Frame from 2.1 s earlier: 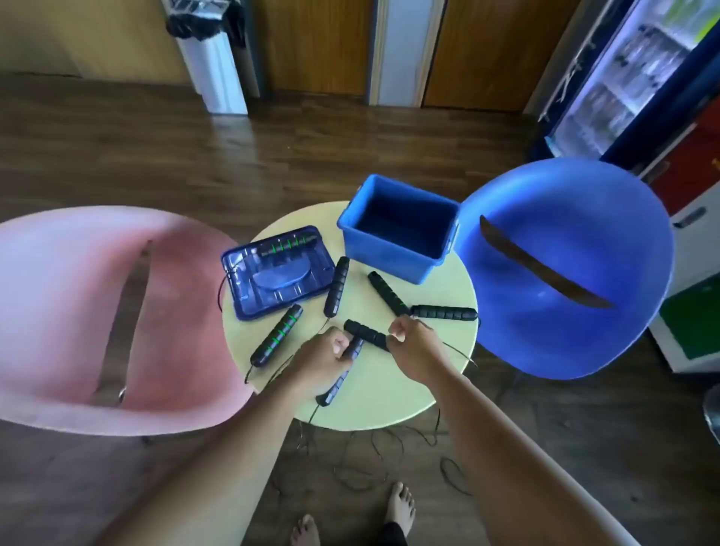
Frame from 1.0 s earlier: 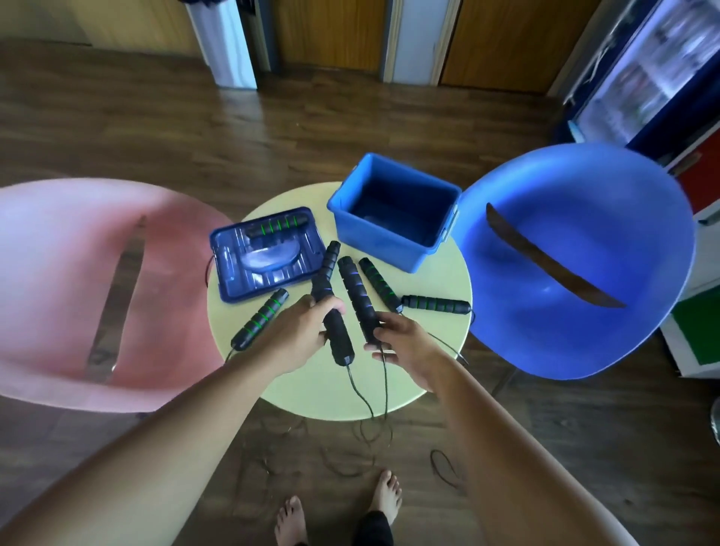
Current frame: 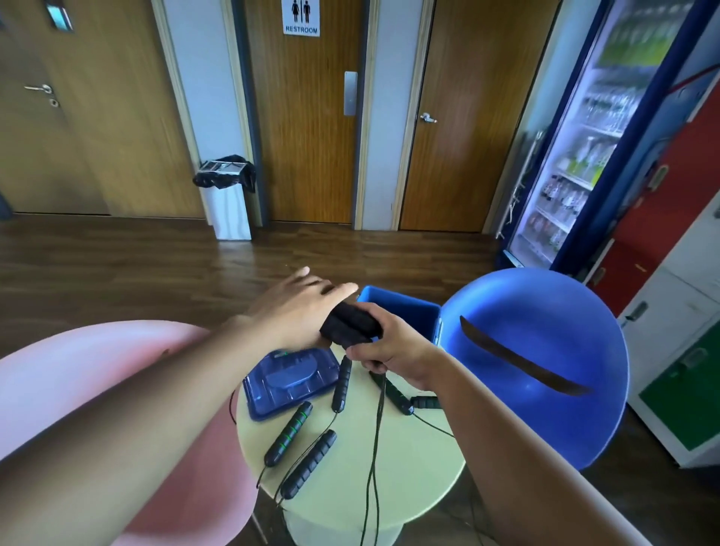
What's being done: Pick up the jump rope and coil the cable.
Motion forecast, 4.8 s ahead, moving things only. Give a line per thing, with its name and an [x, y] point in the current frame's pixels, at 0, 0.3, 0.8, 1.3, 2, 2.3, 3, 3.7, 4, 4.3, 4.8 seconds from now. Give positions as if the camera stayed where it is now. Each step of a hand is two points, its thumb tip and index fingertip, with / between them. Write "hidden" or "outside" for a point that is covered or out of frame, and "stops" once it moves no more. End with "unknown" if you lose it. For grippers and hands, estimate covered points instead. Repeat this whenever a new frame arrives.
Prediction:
jump rope with black handles: [349, 323] [339, 279] [307, 216] [317, 203] [376, 307] [376, 256] [368, 324] [346, 235] [355, 289] [366, 298] [356, 211]
left hand: [330, 335]/[348, 287] [341, 302]/[320, 292] [334, 220]/[331, 221] [344, 201]/[341, 202] [380, 280]/[370, 330] [367, 250]/[394, 272] [356, 339]/[361, 308] [343, 248]/[324, 239] [355, 265]/[343, 274] [356, 251]/[346, 280] [321, 186]/[328, 218]
right hand: [349, 357]/[342, 311] [360, 287]/[367, 269] [362, 278]/[353, 293] [367, 282]/[355, 288] [407, 266]/[406, 268] [415, 274]/[409, 285] [392, 272]/[390, 275] [371, 302]/[378, 321] [379, 275]/[378, 287] [379, 258]/[386, 266] [381, 265]/[367, 277]

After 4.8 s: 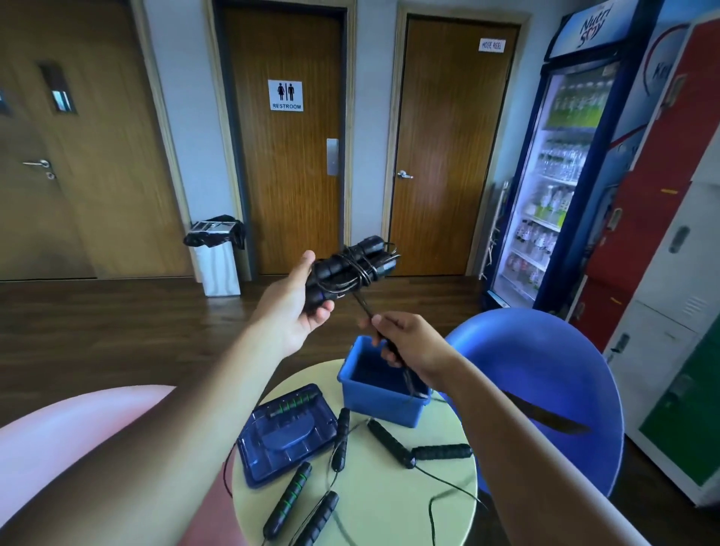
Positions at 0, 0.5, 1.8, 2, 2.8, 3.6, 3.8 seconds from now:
jump rope with black handles: [349, 271] [355, 316] [351, 305] [352, 346] [346, 274] [356, 358] [362, 340]
left hand: [317, 252]/[324, 279] [358, 309]/[346, 305] [353, 297]/[347, 291] [357, 327]/[350, 324] [322, 265]/[326, 284] [345, 310]/[334, 326] [343, 296]/[341, 309]
right hand: [374, 318]/[361, 330] [370, 338]/[371, 345] [363, 349]/[375, 361] [385, 324]/[388, 329] [383, 341]/[393, 346] [356, 322]/[361, 345] [370, 324]/[359, 336]

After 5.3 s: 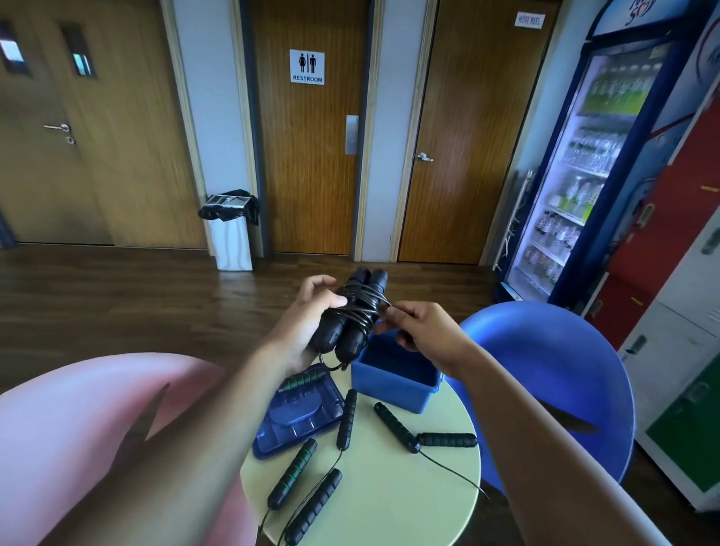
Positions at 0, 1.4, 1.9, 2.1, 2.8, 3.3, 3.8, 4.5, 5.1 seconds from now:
jump rope with black handles: [353, 313] [345, 319] [349, 316] [350, 319] [351, 320] [346, 342] [340, 349] [352, 359] [351, 361]
left hand: [343, 302]/[341, 285] [364, 324]/[367, 296] [363, 315]/[372, 293] [363, 318]/[372, 294] [352, 315]/[367, 294] [361, 301]/[364, 328] [355, 318]/[346, 324] [354, 332]/[359, 333] [367, 331]/[370, 330]
right hand: [386, 308]/[375, 319] [376, 294]/[370, 291] [373, 291]/[374, 295] [379, 296]/[378, 303] [385, 304]/[386, 304] [380, 327]/[377, 325] [377, 320]/[383, 326] [378, 299]/[379, 313] [377, 298]/[368, 315]

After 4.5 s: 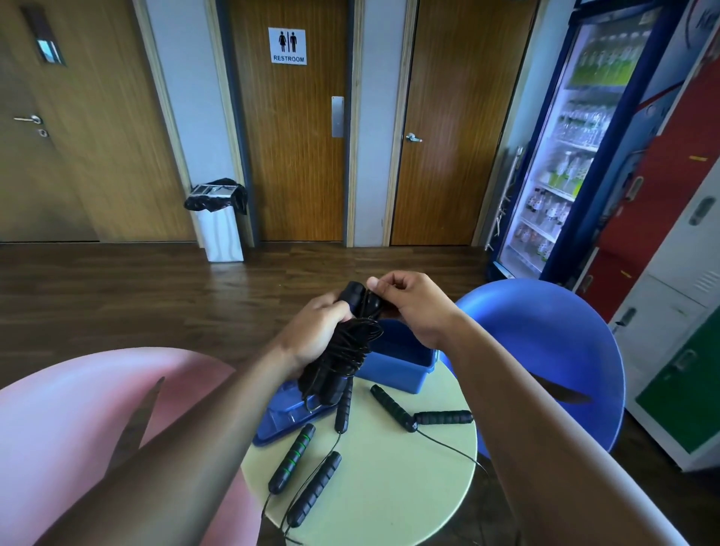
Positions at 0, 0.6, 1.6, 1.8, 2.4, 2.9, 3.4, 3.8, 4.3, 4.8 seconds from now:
jump rope with black handles: [343, 343] [343, 345] [350, 325] [346, 332] [358, 347] [354, 336] [360, 318] [361, 328] [353, 328] [384, 334]
left hand: [345, 316]/[349, 317] [357, 314]/[361, 313] [336, 266]/[346, 285] [337, 271]/[348, 293] [343, 297]/[347, 324] [350, 284]/[351, 319] [330, 288]/[331, 302] [334, 277]/[327, 317] [299, 282]/[309, 304] [368, 290]/[356, 316]
right hand: [367, 281]/[369, 295] [366, 280]/[358, 298] [382, 280]/[349, 294] [367, 282]/[349, 306] [366, 290]/[354, 310] [367, 281]/[349, 304] [391, 312]/[373, 327] [414, 301]/[402, 337] [405, 301]/[397, 332] [436, 299]/[416, 324]

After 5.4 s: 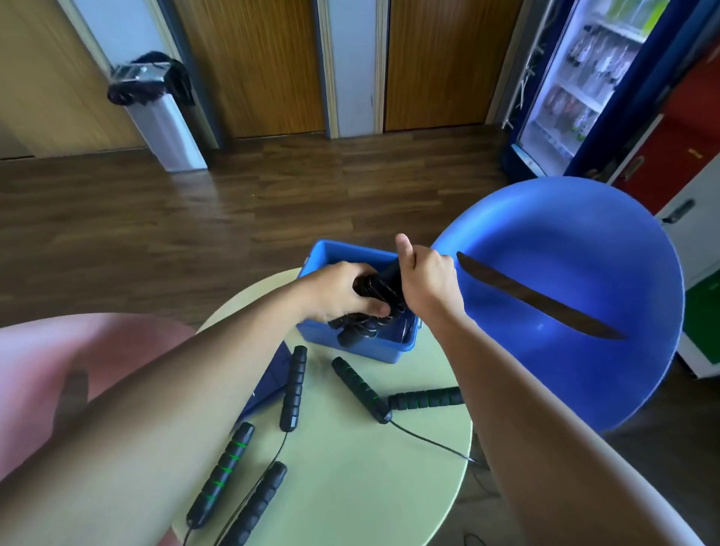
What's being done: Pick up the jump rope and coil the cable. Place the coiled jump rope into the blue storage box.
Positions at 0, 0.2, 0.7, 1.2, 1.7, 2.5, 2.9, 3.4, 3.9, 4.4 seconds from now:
jump rope with black handles: [376, 299] [376, 282] [388, 307] [392, 314] stops
jump rope with green-striped black handles: [391, 397] [391, 397] [391, 397] [391, 397] [391, 397] [394, 400] [400, 404] [404, 399] [303, 474] [226, 356]
left hand: [391, 312]/[380, 295] [389, 286]/[381, 279] [405, 303]/[386, 312] [403, 309]/[374, 319] [381, 299]/[366, 316] [344, 392]/[372, 380] [343, 399]/[368, 391] [372, 409]/[381, 398] [237, 476]/[240, 448] [181, 391]/[147, 244]
right hand: [406, 232]/[402, 270] [433, 229]/[416, 254] [416, 300]/[425, 289] [416, 298]/[424, 287] [421, 315]/[428, 305] [466, 408]/[447, 381] [446, 416]/[443, 399] [432, 417]/[433, 409] [358, 459]/[331, 431] [309, 440]/[284, 299]

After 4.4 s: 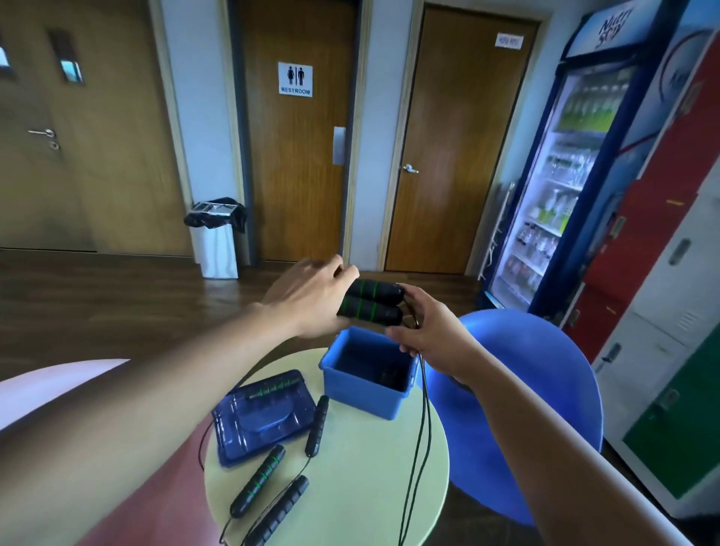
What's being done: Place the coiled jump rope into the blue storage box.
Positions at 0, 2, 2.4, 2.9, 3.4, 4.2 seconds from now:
jump rope with green-striped black handles: [369, 303] [432, 289] [426, 213] [416, 258] [468, 257] [427, 263]
left hand: [351, 315]/[354, 273] [434, 275]/[423, 283] [432, 237]/[420, 218] [398, 280]/[408, 244] [447, 251]/[451, 251] [428, 270]/[416, 257]
right hand: [387, 332]/[387, 289] [477, 269]/[475, 281] [453, 277]/[436, 284] [453, 259]/[451, 274] [480, 242]/[478, 260] [453, 293]/[441, 299]

